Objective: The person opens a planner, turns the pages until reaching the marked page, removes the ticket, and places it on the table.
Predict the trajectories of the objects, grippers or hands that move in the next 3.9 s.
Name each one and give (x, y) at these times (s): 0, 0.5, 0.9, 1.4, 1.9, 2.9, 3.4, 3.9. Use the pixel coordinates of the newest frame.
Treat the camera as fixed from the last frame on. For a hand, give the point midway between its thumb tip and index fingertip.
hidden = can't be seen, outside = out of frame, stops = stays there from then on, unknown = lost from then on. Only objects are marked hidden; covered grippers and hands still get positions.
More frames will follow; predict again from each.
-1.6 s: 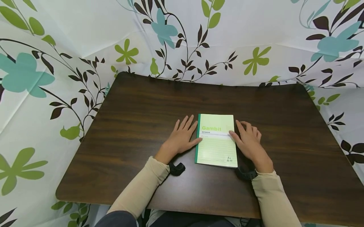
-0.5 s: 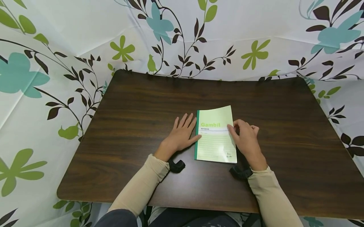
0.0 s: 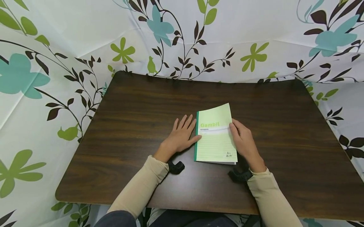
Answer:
green-covered notebook: (216, 135) (209, 134) (207, 132) (201, 133) (195, 135) stops
left hand: (198, 128) (190, 114) (183, 101) (174, 104) (163, 113) (162, 121) (161, 125) (160, 126)
right hand: (230, 122) (205, 132) (195, 140) (201, 138) (217, 130) (224, 125) stops

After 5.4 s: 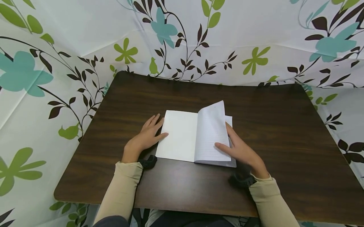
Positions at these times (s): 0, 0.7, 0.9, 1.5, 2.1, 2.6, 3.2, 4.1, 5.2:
right hand: (218, 131) (204, 137) (196, 141) (185, 148) (179, 154) (179, 156) (195, 142) (224, 128) (226, 128)

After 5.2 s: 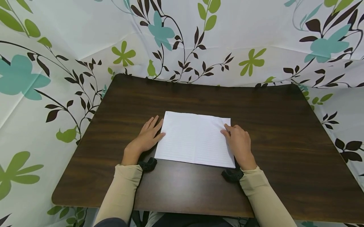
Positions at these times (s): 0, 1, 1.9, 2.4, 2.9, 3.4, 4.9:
right hand: (224, 129) (227, 131) (219, 129) (211, 141) (210, 145) (204, 145) (181, 160)

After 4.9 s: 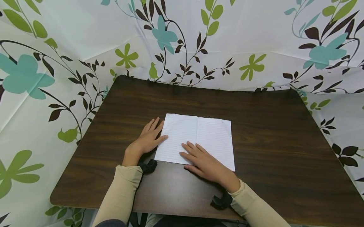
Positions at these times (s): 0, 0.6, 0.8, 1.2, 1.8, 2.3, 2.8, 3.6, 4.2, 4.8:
right hand: (181, 161) (203, 141) (211, 138) (221, 132) (225, 129) (223, 131) (227, 129) (218, 135) (209, 143) (205, 146)

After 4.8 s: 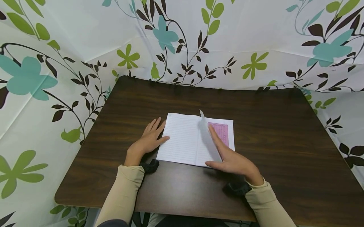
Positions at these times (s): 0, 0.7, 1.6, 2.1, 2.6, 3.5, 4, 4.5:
right hand: (206, 145) (199, 147) (183, 156) (183, 156) (185, 154) (227, 135) (228, 137) (227, 139)

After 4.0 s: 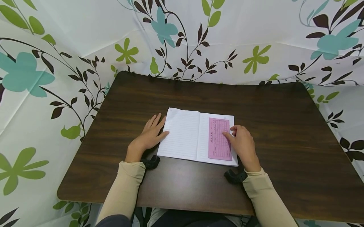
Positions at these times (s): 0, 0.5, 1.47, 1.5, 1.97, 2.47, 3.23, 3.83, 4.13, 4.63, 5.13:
pink paper ticket: (220, 139) (221, 139) (231, 138) (232, 138) (250, 136) (256, 138) stops
right hand: (228, 133) (228, 135) (240, 132) (241, 132) (259, 132) (268, 133) (263, 130) (234, 133) stops

